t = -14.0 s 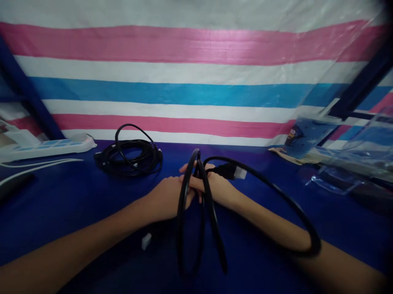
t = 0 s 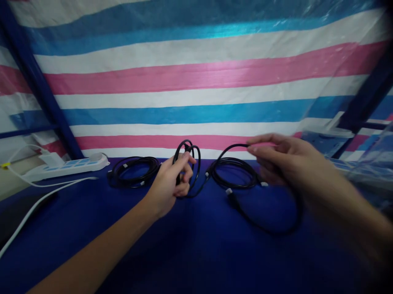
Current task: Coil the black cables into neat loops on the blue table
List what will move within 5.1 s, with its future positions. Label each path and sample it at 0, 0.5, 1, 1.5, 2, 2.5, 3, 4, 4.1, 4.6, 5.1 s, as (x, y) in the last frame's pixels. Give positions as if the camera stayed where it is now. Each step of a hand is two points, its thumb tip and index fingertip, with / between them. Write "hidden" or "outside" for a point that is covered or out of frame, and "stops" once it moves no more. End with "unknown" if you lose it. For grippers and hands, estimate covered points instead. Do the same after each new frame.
black HDMI cable: (206, 176) (179, 167) (194, 170) (214, 194) (210, 186) (182, 165) (211, 186) (206, 187) (206, 187) (203, 185) (208, 181)
left hand: (191, 151)/(197, 163) (165, 140)/(168, 163) (182, 152)/(168, 184) (212, 192)/(185, 209) (200, 176)/(198, 179) (171, 150)/(174, 158) (212, 186)/(206, 203) (203, 184)/(198, 195) (202, 183)/(192, 195) (200, 173)/(179, 190) (204, 175)/(186, 200)
right hand: (242, 153)/(241, 158) (212, 175)/(216, 163) (216, 165)/(214, 168) (212, 184)/(214, 175) (214, 175)/(217, 167) (205, 180)/(207, 189) (217, 175)/(212, 161) (211, 174)/(211, 177) (211, 174)/(212, 178) (212, 177)/(211, 173) (215, 179)/(221, 183)

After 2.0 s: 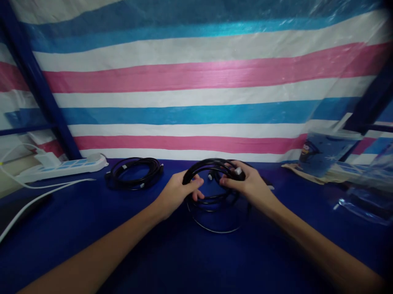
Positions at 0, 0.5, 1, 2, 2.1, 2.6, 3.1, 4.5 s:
black HDMI cable: (212, 189) (183, 167) (214, 190) (209, 191) (209, 191) (206, 189) (212, 185) (213, 186)
left hand: (204, 180)/(201, 183) (173, 152)/(175, 159) (218, 191)/(212, 210) (207, 188)/(202, 200) (206, 187)/(196, 200) (204, 176)/(181, 194) (209, 179)/(189, 206) (204, 180)/(190, 199)
right hand: (218, 179)/(221, 170) (208, 184)/(210, 193) (222, 179)/(216, 163) (215, 177)/(214, 180) (215, 177)/(215, 182) (216, 181)/(214, 176) (218, 182)/(224, 187) (217, 178)/(216, 178)

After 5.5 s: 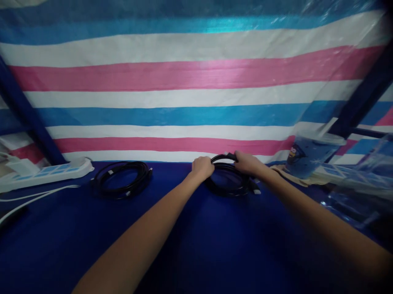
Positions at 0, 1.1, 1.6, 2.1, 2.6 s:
black HDMI cable: (227, 171) (224, 187) stops
black HDMI cable: (122, 179) (122, 179) (118, 180) (104, 135) (99, 235)
black HDMI cable: (120, 181) (120, 181) (113, 185) (109, 171) (87, 246)
left hand: (214, 165)/(213, 165) (162, 156)/(161, 157) (136, 178)/(125, 186) (46, 41)/(64, 67) (164, 193)/(146, 212)
right hand: (237, 162)/(234, 157) (228, 168)/(225, 161) (181, 185)/(178, 183) (172, 190)/(173, 182) (195, 168)/(185, 172)

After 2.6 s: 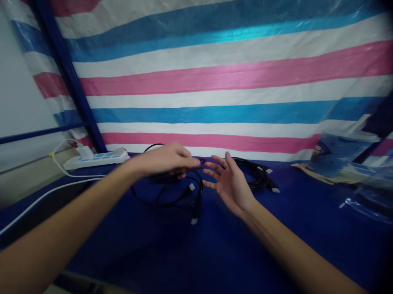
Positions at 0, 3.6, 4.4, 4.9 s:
black HDMI cable: (169, 184) hidden hidden (240, 231)
black HDMI cable: (165, 188) (190, 190) (168, 206) (156, 197)
left hand: (204, 166)/(190, 180) (148, 108)/(148, 101) (169, 144)/(167, 150) (182, 239)/(167, 241)

